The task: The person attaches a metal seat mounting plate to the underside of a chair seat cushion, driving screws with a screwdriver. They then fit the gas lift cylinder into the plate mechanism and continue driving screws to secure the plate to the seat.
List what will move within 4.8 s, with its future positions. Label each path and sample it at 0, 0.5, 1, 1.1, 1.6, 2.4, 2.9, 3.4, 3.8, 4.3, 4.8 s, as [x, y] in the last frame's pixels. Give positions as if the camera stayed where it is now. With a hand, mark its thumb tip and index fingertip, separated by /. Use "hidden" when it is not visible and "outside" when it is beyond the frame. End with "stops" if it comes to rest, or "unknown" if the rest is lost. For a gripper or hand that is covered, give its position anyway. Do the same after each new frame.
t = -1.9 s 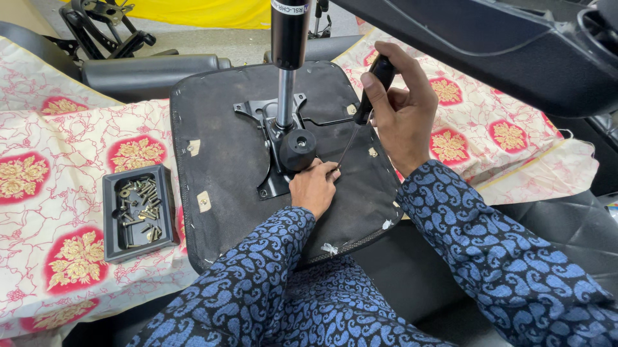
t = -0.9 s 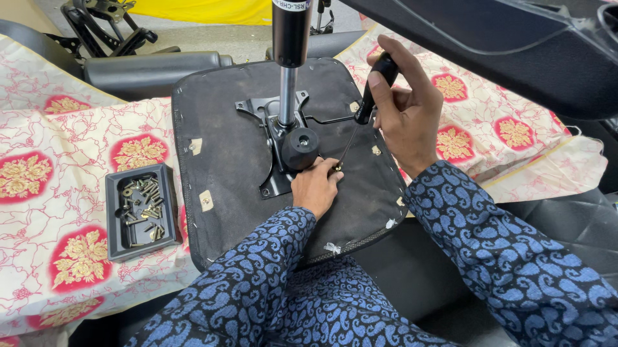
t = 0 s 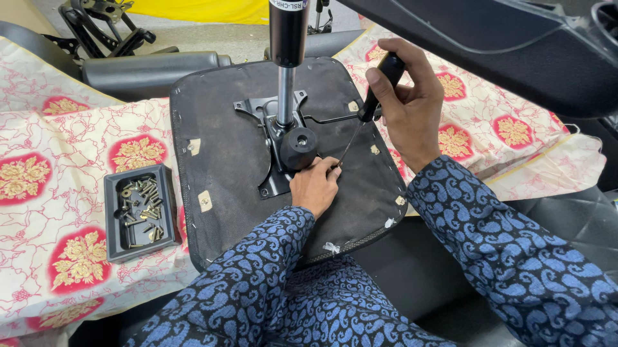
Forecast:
right hand: [367, 74]/[379, 46] [392, 66]/[390, 37] [385, 65]/[384, 37] [387, 67]/[386, 35] [372, 70]/[380, 49] [375, 73]/[382, 35] [374, 71]/[375, 40] [359, 77]/[371, 52] [381, 71]/[386, 40] [375, 72]/[378, 38] [359, 77]/[367, 55]

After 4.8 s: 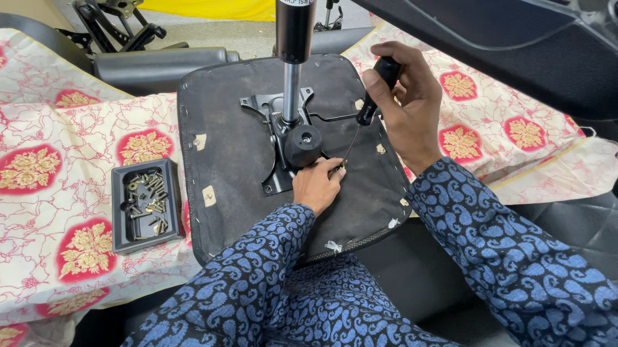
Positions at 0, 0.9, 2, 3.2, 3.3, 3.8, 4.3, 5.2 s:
right hand: [366, 75]/[375, 53] [375, 71]/[377, 42] [375, 74]/[387, 50] [369, 72]/[374, 46] [378, 69]/[378, 43] [365, 76]/[374, 50] [375, 72]/[379, 45] [374, 78]/[384, 56]

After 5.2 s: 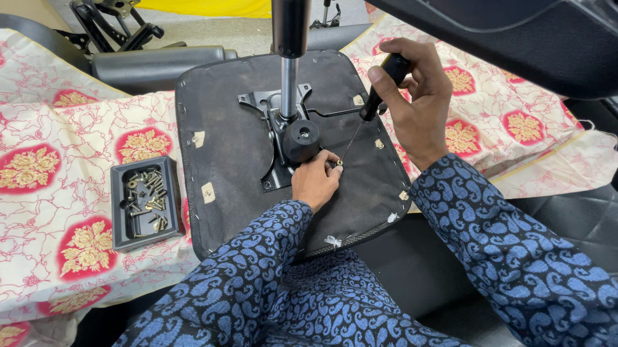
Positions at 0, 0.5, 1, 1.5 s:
left hand: [339, 169]/[336, 162] [339, 173]/[335, 159] [336, 177]/[334, 165] [326, 184]/[322, 179]
right hand: [375, 73]/[384, 50] [371, 75]/[378, 44] [384, 64]/[381, 34] [384, 60]/[375, 47]

